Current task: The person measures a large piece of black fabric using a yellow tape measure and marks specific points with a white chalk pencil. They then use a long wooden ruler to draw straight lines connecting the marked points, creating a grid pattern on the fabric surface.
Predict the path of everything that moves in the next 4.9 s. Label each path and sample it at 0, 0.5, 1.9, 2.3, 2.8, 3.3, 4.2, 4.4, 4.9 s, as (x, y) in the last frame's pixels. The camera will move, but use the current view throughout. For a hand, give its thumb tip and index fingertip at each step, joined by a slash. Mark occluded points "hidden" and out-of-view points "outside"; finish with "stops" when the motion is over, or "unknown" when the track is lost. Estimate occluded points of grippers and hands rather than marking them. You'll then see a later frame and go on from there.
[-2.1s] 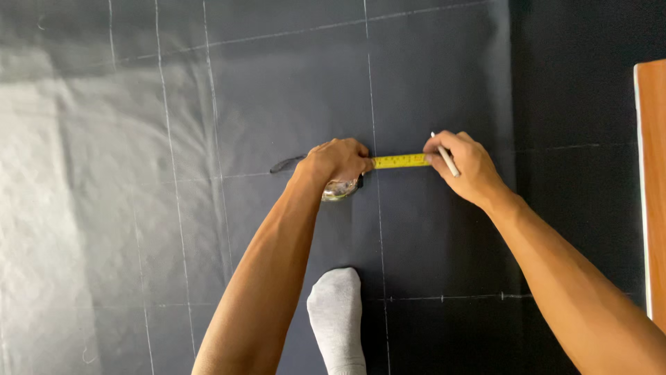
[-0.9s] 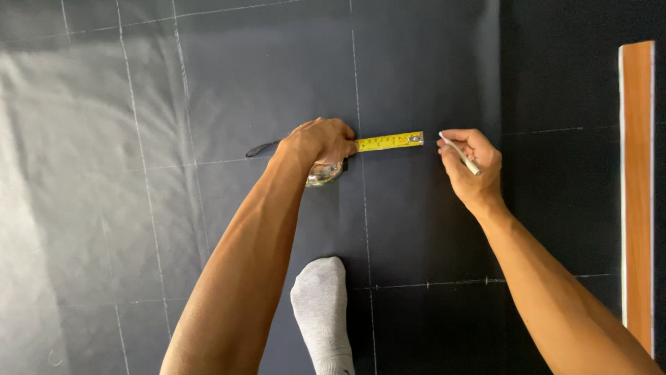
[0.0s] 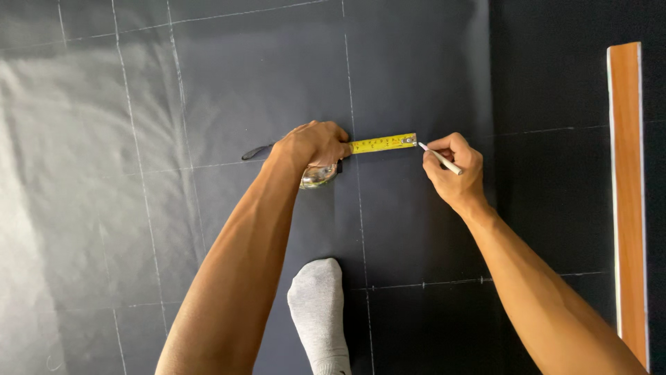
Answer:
yellow tape measure with chrome case: (319, 175) (307, 167) (310, 36) (309, 28) (308, 25) (309, 25) (296, 23) stops
white chalk pencil: (440, 158) (437, 155) (433, 156) (434, 94) (430, 0) outside outside (434, 2) outside
left hand: (349, 149)/(346, 147) (343, 136)/(340, 151) (344, 11)/(342, 19) outside outside outside/(339, 1) outside/(329, 13) outside/(328, 13) outside/(328, 11)
right hand: (429, 152)/(432, 151) (426, 150)/(428, 149) (420, 155)/(421, 138) (418, 88)/(423, 75) outside outside outside outside outside

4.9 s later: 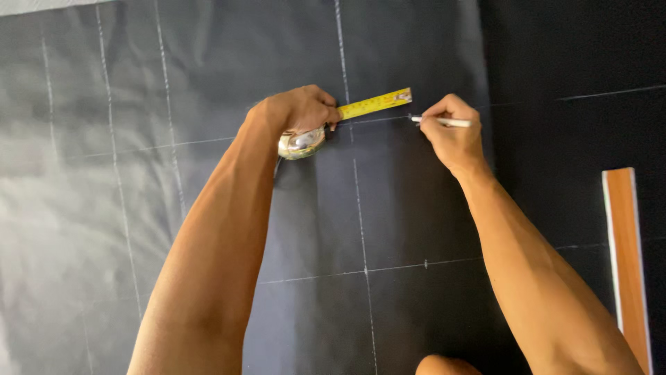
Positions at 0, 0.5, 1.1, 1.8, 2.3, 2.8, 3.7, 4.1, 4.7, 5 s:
yellow tape measure with chrome case: (302, 143) (356, 143) (369, 127) (374, 136) (373, 135) (370, 136) (358, 136) (361, 132) (350, 186) (373, 284)
white chalk pencil: (442, 121) (523, 190) (524, 134) (465, 107) (467, 104) (529, 92) (495, 122) (497, 117) (512, 284) (525, 276)
left hand: (337, 119)/(332, 131) (391, 120)/(385, 130) (401, 106)/(397, 105) (404, 115)/(400, 107) (402, 117)/(399, 108) (402, 119)/(395, 115) (399, 115)/(394, 125) (396, 113)/(393, 121) (406, 164)/(401, 173) (422, 267)/(413, 269)
right hand: (426, 116)/(427, 115) (506, 181)/(512, 165) (511, 136)/(519, 115) (444, 101)/(446, 93) (444, 102)/(449, 92) (507, 70)/(493, 74) (477, 116)/(481, 117) (479, 111)/(483, 111) (490, 279)/(503, 261) (499, 273)/(518, 255)

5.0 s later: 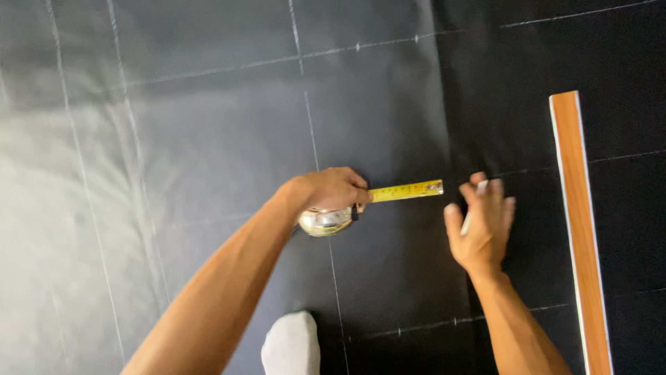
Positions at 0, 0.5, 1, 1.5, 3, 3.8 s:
yellow tape measure with chrome case: (326, 220) (335, 227) (340, 229) (340, 226) (337, 221) (337, 221)
white chalk pencil: (473, 208) (443, 207) (436, 191) (434, 186) (471, 212) (469, 213)
right hand: (450, 209)/(467, 188) (422, 210)/(428, 194) (413, 198)/(417, 186) (412, 189)/(416, 184) (462, 202)/(460, 198) (456, 202)/(463, 198)

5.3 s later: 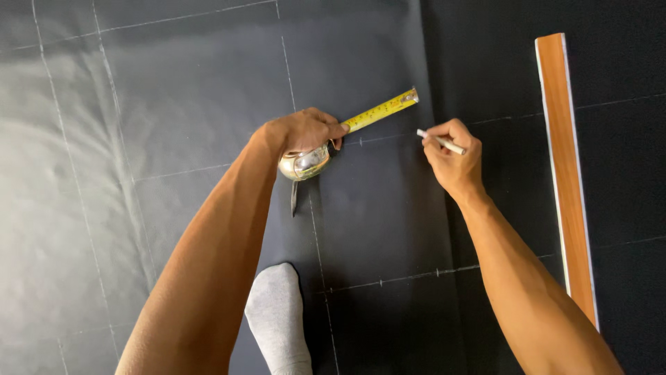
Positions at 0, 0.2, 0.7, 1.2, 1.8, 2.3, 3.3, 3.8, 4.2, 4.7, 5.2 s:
yellow tape measure with chrome case: (305, 162) (303, 164) (299, 173) (203, 257) outside outside outside outside outside outside outside
white chalk pencil: (442, 143) (441, 145) (541, 216) (600, 362) (548, 368) outside outside outside outside outside outside
long wooden ruler: (567, 182) (567, 182) (567, 182) (587, 219) (556, 273) outside outside stops
left hand: (347, 128)/(338, 149) (346, 129)/(337, 151) (337, 135)/(332, 151) (231, 211)/(232, 205) (167, 370)/(160, 366) (366, 370)/(359, 349) outside outside outside outside outside
right hand: (429, 137)/(431, 138) (429, 136)/(431, 137) (532, 203)/(523, 189) (560, 347)/(594, 346) (527, 355)/(549, 351) (594, 304)/(598, 292) outside outside outside outside outside

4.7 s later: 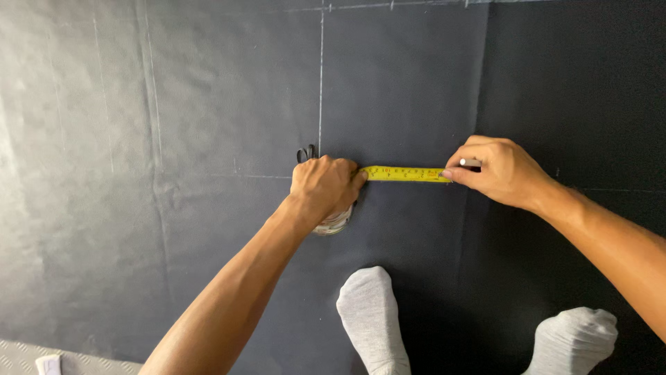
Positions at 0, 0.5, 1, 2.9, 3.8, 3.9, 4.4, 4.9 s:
yellow tape measure with chrome case: (333, 219) (335, 221) (331, 219) (400, 297) (463, 344) (465, 341) (475, 313) (432, 302)
white chalk pencil: (469, 162) (461, 158) (467, 150) (596, 238) (534, 274) (537, 274) (547, 259) (578, 251)
left hand: (366, 176)/(351, 181) (361, 175)/(347, 184) (361, 175)/(347, 184) (442, 270)/(439, 266) (508, 312)/(484, 217) (519, 318)/(493, 217) (582, 288)/(495, 194) (518, 277)/(463, 229)
right hand: (446, 173)/(449, 172) (443, 174)/(447, 175) (447, 160)/(451, 165) (555, 256)/(539, 227) (505, 290)/(475, 252) (505, 290)/(478, 256) (516, 276)/(499, 261) (547, 272)/(542, 267)

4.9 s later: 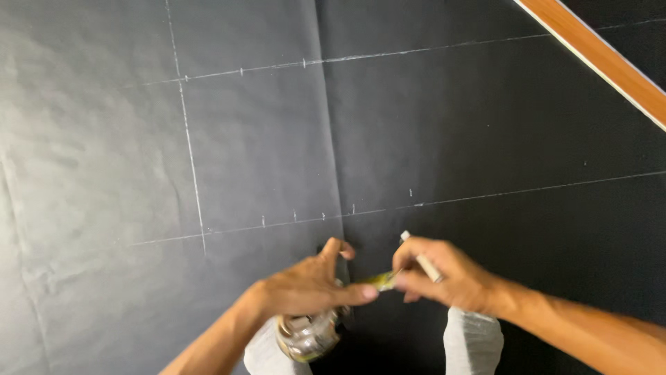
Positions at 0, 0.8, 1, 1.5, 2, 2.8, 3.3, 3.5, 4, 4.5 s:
yellow tape measure with chrome case: (308, 333) (275, 259) (276, 261) (277, 258) (283, 261) (280, 264) (281, 264) stops
white chalk pencil: (421, 257) (477, 174) (475, 175) (501, 172) (528, 164) (538, 168) (535, 211) (524, 208) (521, 209) (516, 191)
left hand: (370, 294)/(342, 254) (301, 211)/(293, 216) (303, 211)/(295, 214) (308, 211)/(294, 213) (310, 213)/(293, 215) (316, 213)/(299, 212) (316, 213)/(297, 219) (316, 213)/(295, 221) (316, 214)/(300, 214) (316, 212)/(300, 214)
right hand: (398, 282)/(400, 277) (451, 191)/(454, 187) (449, 191)/(453, 187) (480, 185)/(482, 180) (504, 178)/(504, 174) (523, 166)/(522, 147) (522, 203)/(522, 193) (509, 206)/(511, 200) (504, 205)/(507, 197) (493, 195)/(499, 172)

